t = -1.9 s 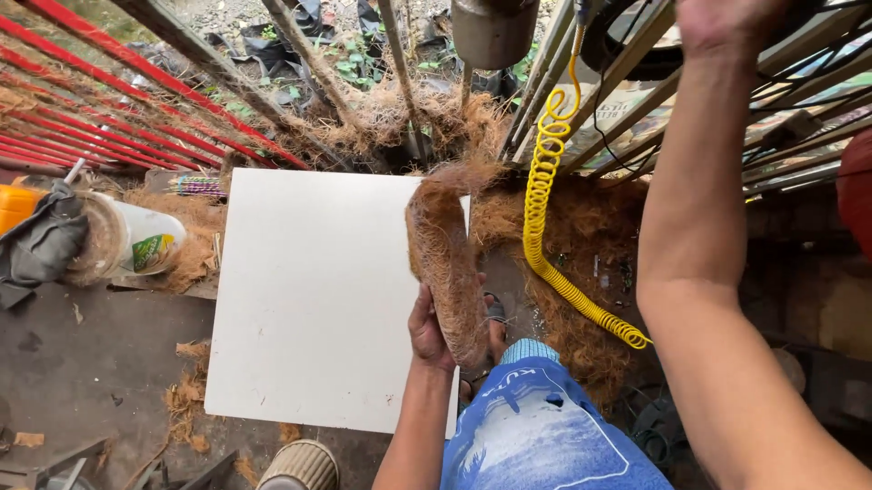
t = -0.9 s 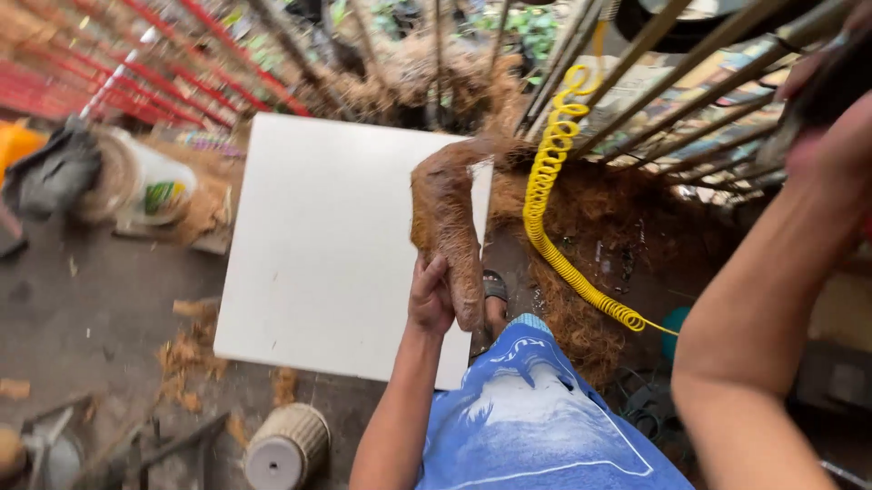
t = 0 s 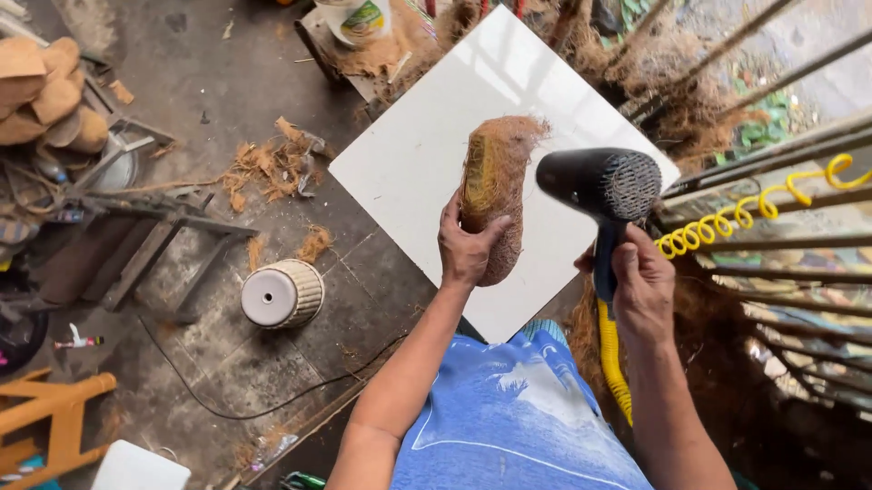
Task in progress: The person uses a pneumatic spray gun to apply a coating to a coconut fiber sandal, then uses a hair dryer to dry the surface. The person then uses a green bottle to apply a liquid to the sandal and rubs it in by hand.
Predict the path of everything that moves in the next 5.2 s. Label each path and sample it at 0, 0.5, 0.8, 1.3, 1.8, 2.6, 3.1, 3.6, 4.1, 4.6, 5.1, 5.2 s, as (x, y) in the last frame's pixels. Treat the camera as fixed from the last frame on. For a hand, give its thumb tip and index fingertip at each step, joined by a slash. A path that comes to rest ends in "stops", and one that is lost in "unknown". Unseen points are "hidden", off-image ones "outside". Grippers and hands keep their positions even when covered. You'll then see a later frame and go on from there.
coconut fiber sandal on a shoe last: (495, 195) (511, 216) (499, 221) (492, 217) (510, 229) (539, 252) (542, 255) (542, 253) (546, 246) (542, 244) (497, 234) (472, 232)
black hair dryer: (604, 193) (657, 167) (646, 198) (657, 239) (661, 230) (725, 233) (743, 236) (711, 262) (715, 259) (709, 233) (624, 240) (585, 254)
left hand: (511, 220)/(465, 186) (529, 242)/(474, 214) (504, 236)/(483, 219) (502, 230)/(471, 215) (518, 248)/(500, 225) (506, 276)/(545, 252) (510, 285)/(555, 256) (510, 285)/(555, 253) (513, 270)/(562, 241) (513, 270)/(557, 247) (479, 255)/(505, 233) (457, 254)/(480, 231)
right hand: (629, 245)/(606, 229) (699, 219)/(651, 205) (699, 238)/(650, 230) (699, 275)/(655, 264) (714, 272)/(662, 261) (762, 297)/(701, 257) (779, 304)/(716, 265) (760, 320)/(698, 291) (769, 320)/(701, 298) (760, 294)/(693, 281) (672, 283)/(646, 284) (641, 290)/(614, 280)

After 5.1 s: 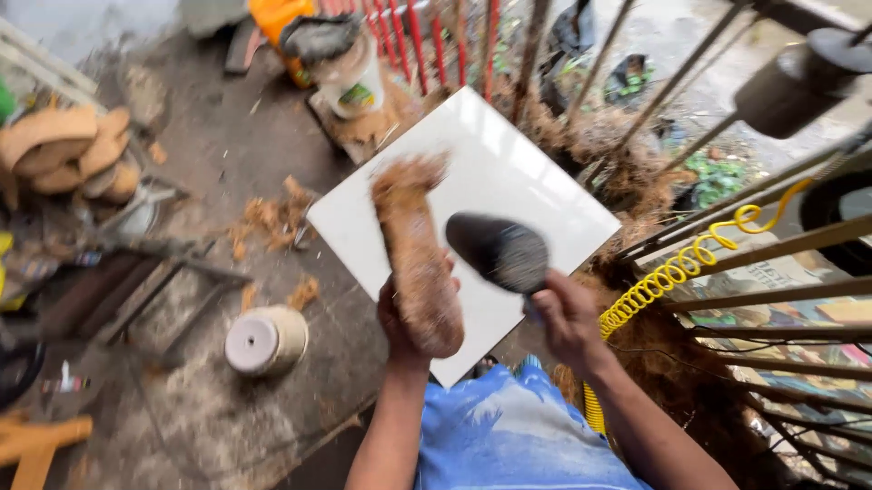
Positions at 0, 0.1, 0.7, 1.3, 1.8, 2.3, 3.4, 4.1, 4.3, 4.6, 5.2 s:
coconut fiber sandal on a shoe last: (416, 256) (399, 257) (369, 245) (396, 235) (413, 213) (336, 240) (305, 220) (282, 244) (278, 248) (279, 249) (307, 246)
black hair dryer: (501, 253) (466, 263) (436, 215) (509, 158) (496, 149) (413, 198) (402, 156) (343, 189) (336, 188) (375, 164) (397, 168)
left hand: (398, 273)/(424, 256) (384, 274)/(408, 256) (392, 250)/(411, 246) (419, 230)/(430, 228) (388, 225)/(427, 207) (348, 257)/(323, 236) (300, 249)/(272, 234) (269, 247)/(272, 238) (267, 252)/(270, 244) (261, 254)/(261, 251) (308, 280)/(273, 255)
right hand: (537, 288)/(526, 294) (509, 293)/(496, 288) (484, 231)/(464, 224) (549, 175)/(530, 173) (525, 177)/(497, 189) (442, 238)/(424, 236) (437, 202)/(428, 196) (382, 227)/(382, 225) (377, 226)/(377, 225) (405, 208)/(407, 201) (427, 205)/(424, 206)

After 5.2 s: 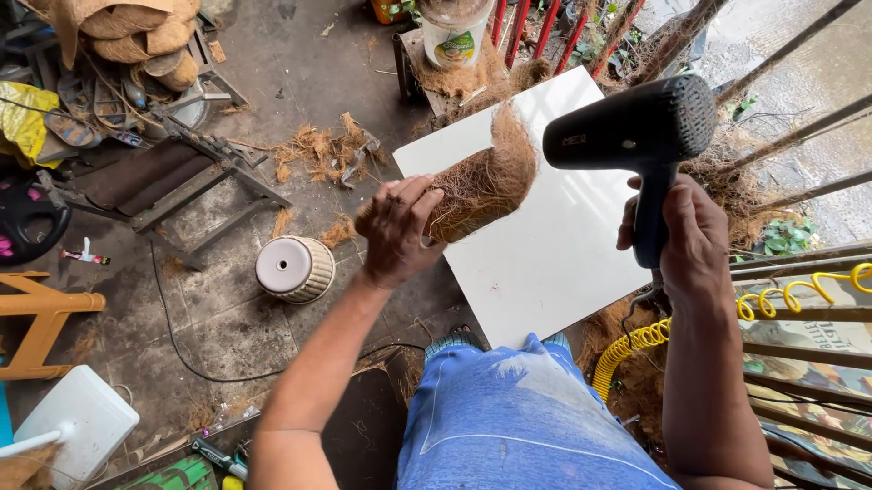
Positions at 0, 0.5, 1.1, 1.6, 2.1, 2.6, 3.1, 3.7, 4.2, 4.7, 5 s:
coconut fiber sandal on a shoe last: (470, 191) (486, 207) (502, 231) (496, 226) (481, 207) (499, 213) (600, 246) (683, 260) (683, 266) (610, 234) (520, 238)
black hair dryer: (635, 135) (624, 173) (656, 189) (635, 226) (601, 260) (650, 239) outside outside outside hidden hidden
left hand: (456, 227)/(435, 191) (491, 240)/(454, 206) (474, 231)/(511, 228) (464, 229)/(517, 224) (450, 207)/(495, 196) (473, 215)/(503, 212) (575, 237)/(607, 240) (658, 247)/(703, 269) (686, 258)/(733, 292) (590, 221)/(646, 224) (489, 258)/(539, 238)
right hand: (680, 183)/(634, 183) (667, 222)/(625, 217) (684, 245)/(643, 224) (670, 278)/(627, 259) (654, 306)/(614, 297) (694, 295)/(651, 286) outside unknown

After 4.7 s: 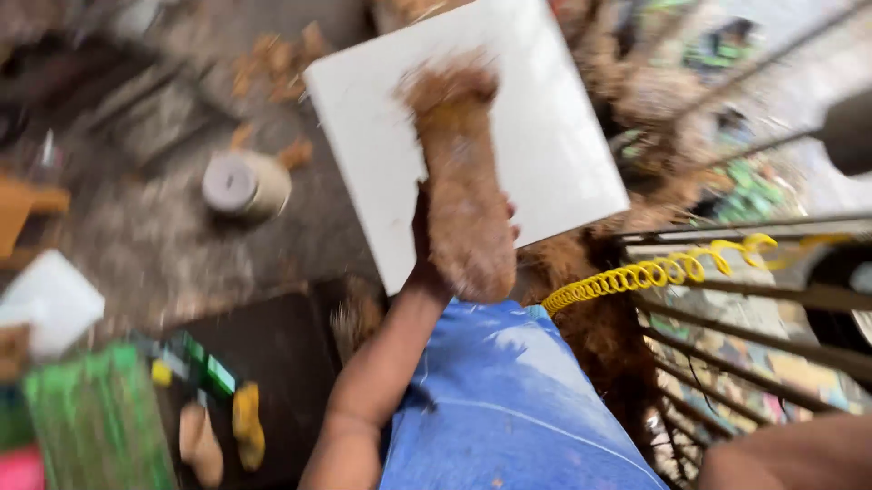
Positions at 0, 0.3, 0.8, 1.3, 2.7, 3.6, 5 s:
coconut fiber sandal on a shoe last: (463, 184) (369, 177) (233, 334) (228, 425) (170, 300) (213, 239) (253, 208)
green glass bottle: (207, 367) (207, 367) (207, 367) (207, 367) (92, 282) (253, 228) (319, 266)
left hand: (441, 167)/(505, 177) (335, 195)/(392, 180) (214, 359)/(243, 314) (227, 451)/(232, 403) (137, 320)/(167, 283) (189, 260)/(227, 228) (210, 231)/(264, 199)

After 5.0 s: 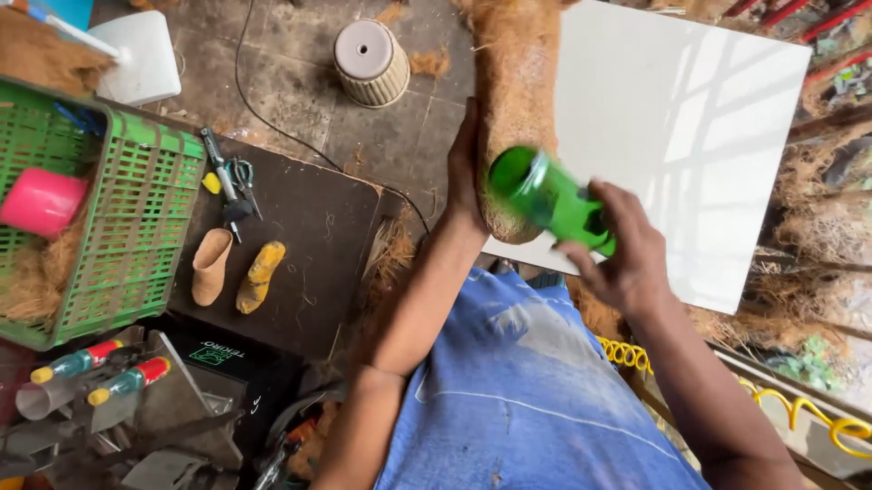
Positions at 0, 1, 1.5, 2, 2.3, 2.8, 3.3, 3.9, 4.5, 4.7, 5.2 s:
coconut fiber sandal on a shoe last: (518, 102) (553, 90) (549, 24) (554, 8) (536, 2) outside (522, 14) (542, 28) (541, 33) (549, 33) (557, 50)
green glass bottle: (550, 199) (625, 154) (639, 110) (628, 82) (627, 145) (623, 103) (603, 195) (627, 190) stops
left hand: (464, 98)/(531, 101) (519, 86)/(549, 73) (526, 20)/(519, 10) outside outside outside (536, 10)/(506, 28) (555, 25)/(523, 37) (544, 41)/(517, 51) (551, 63)/(517, 34) (543, 99)/(521, 30)
right hand: (573, 245)/(607, 179) (640, 202)/(660, 168) (623, 169)/(670, 130) (627, 139)/(668, 102) (620, 156)/(656, 149) (614, 135)/(656, 115) (599, 199)/(611, 192) (586, 160)/(589, 154) (559, 115)/(560, 110) (554, 110)/(555, 114) (548, 107)/(548, 116)

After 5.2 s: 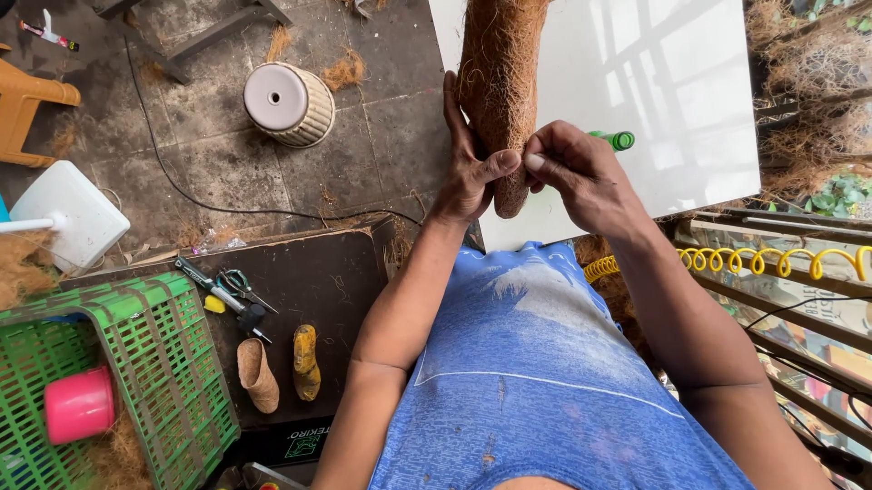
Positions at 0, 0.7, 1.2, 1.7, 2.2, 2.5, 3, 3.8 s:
coconut fiber sandal on a shoe last: (501, 88) (421, 115) (321, 329) (259, 418) (240, 386) (236, 382) (200, 368) (158, 366)
teal-handled scissors: (241, 287) (241, 287) (241, 287) (241, 287) (241, 287) (265, 280) (315, 289) (303, 307)
left hand: (516, 154)/(450, 75) (429, 173)/(380, 120) (378, 367)/(321, 355) (290, 453)/(267, 423) (256, 410)/(254, 385) (250, 400)/(248, 379) (231, 368)/(219, 369) (206, 360)/(183, 366)
right hand: (524, 158)/(528, 163) (500, 157)/(493, 157) (399, 335)/(393, 326) (298, 306)/(286, 303) (256, 281)/(229, 292) (268, 269)/(255, 272) (327, 293)/(323, 283) (330, 308)/(311, 302)

